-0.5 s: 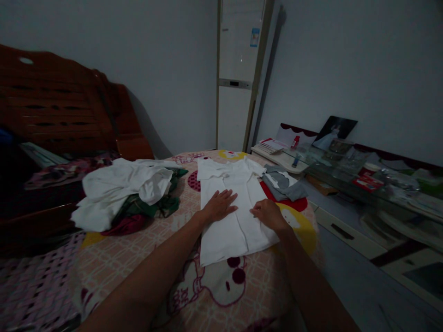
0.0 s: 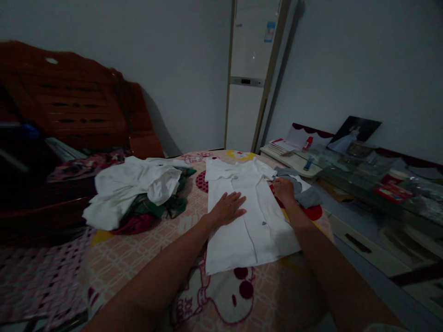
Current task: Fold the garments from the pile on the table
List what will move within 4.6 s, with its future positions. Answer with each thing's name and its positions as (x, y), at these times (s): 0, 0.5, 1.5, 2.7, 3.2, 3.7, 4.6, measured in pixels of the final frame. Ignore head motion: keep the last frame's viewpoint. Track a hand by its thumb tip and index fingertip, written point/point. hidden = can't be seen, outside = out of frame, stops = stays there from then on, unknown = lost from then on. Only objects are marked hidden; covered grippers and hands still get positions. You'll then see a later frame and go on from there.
left hand: (245, 211)/(245, 199) (246, 212)/(247, 198) (247, 212)/(248, 199) (247, 191)/(249, 184) (244, 180)/(248, 175) (252, 205)/(252, 194) (251, 209)/(252, 196)

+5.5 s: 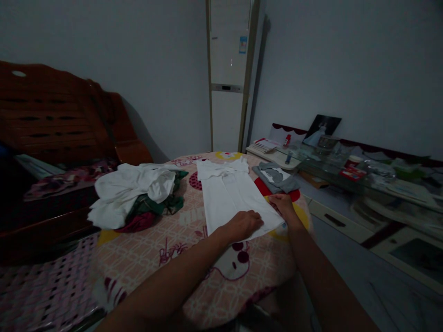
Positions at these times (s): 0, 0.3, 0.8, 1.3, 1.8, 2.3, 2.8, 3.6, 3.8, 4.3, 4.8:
white T-shirt: (231, 193) (230, 192) (231, 193) (231, 193) (232, 194) (231, 194) (231, 194) (230, 194) (231, 195) (230, 185) (227, 181)
left hand: (258, 225)/(260, 227) (260, 225)/(261, 227) (256, 228)/(258, 229) (255, 228)/(259, 231) (242, 208)/(249, 207) (248, 220)/(256, 220) (248, 221)/(256, 220) (239, 249)/(245, 235) (239, 243)/(245, 236) (217, 192)/(230, 189) (224, 209)/(225, 206)
right hand: (268, 197)/(269, 199) (269, 197)/(269, 199) (268, 209)/(270, 210) (274, 213)/(271, 208) (263, 197)/(266, 200) (263, 195)/(261, 193) (250, 203)/(247, 194) (270, 233)/(255, 228) (270, 233)/(253, 228) (251, 187)/(245, 185) (246, 201)/(241, 200)

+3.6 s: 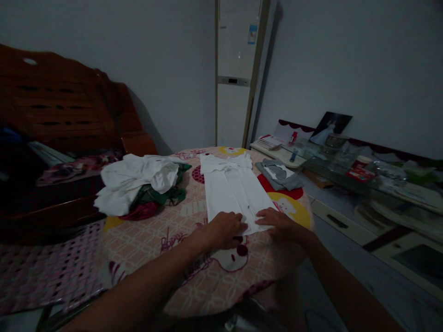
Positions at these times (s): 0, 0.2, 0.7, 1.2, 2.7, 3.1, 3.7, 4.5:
white T-shirt: (233, 189) (233, 190) (232, 180) (230, 176) (229, 206) stops
left hand: (239, 243)/(245, 230) (239, 237)/(246, 230) (219, 186)/(232, 183) (226, 203)/(227, 201) (201, 167)/(199, 163) (200, 166)/(198, 165) (200, 164)/(199, 167) (197, 165)/(203, 163)
right hand: (270, 230)/(256, 224) (271, 229)/(254, 223) (254, 182)/(248, 181) (248, 197)/(243, 196) unknown

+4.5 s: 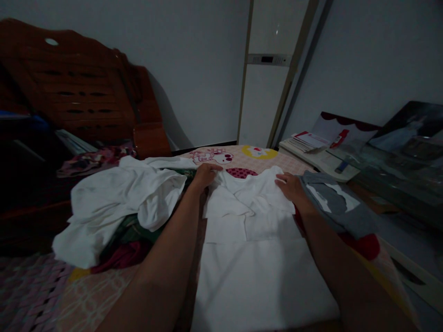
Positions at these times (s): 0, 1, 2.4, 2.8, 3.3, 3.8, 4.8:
left hand: (213, 174)/(222, 171) (213, 173)/(209, 167) (212, 173)/(212, 164) (214, 169)/(216, 159) (206, 172)/(209, 166) (209, 172)/(210, 167) (214, 178)/(219, 172)
right hand: (277, 181)/(274, 177) (274, 182)/(270, 178) (238, 210)/(234, 211) (248, 202)/(245, 199) (250, 190)/(253, 199) (256, 186)/(253, 192) (260, 185)/(264, 191)

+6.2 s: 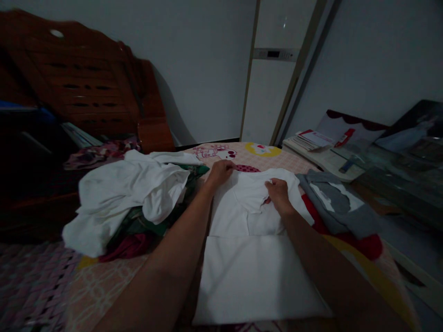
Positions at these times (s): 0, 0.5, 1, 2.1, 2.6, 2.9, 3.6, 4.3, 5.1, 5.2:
left hand: (229, 173)/(234, 169) (233, 180)/(239, 174) (234, 180)/(239, 175) (233, 179)/(238, 174) (233, 179)/(238, 174) (234, 180)/(238, 174) (244, 188)/(251, 184) (247, 193)/(252, 182) (249, 189)/(253, 181) (255, 186)/(259, 179)
right hand: (266, 183)/(264, 187) (268, 184)/(265, 184) (252, 218)/(246, 221) (262, 204)/(265, 207) (263, 219)/(264, 220) (271, 181)/(273, 187) (274, 188)/(271, 186) (284, 185)/(285, 186) (296, 188)/(300, 188) (291, 184)/(295, 184)

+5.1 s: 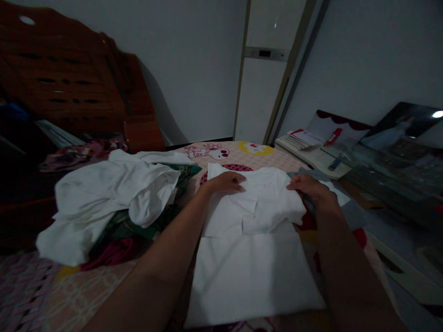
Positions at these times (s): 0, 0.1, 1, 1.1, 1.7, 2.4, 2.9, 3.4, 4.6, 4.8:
left hand: (242, 189)/(246, 181) (248, 186)/(251, 178) (262, 211)/(267, 200) (260, 206)/(267, 200) (241, 184)/(244, 177) (234, 184)/(238, 177) (232, 182)/(236, 176) (228, 178)/(229, 174) (227, 182)/(230, 178) (227, 182)/(230, 178)
right hand: (287, 187)/(292, 186) (283, 183)/(286, 183) (277, 182)/(278, 183) (278, 183)/(278, 183) (278, 178)/(272, 173) (271, 179)/(269, 178) (262, 183)/(261, 175) (263, 184)/(259, 177) (250, 213)/(248, 213) (250, 211)/(247, 212)

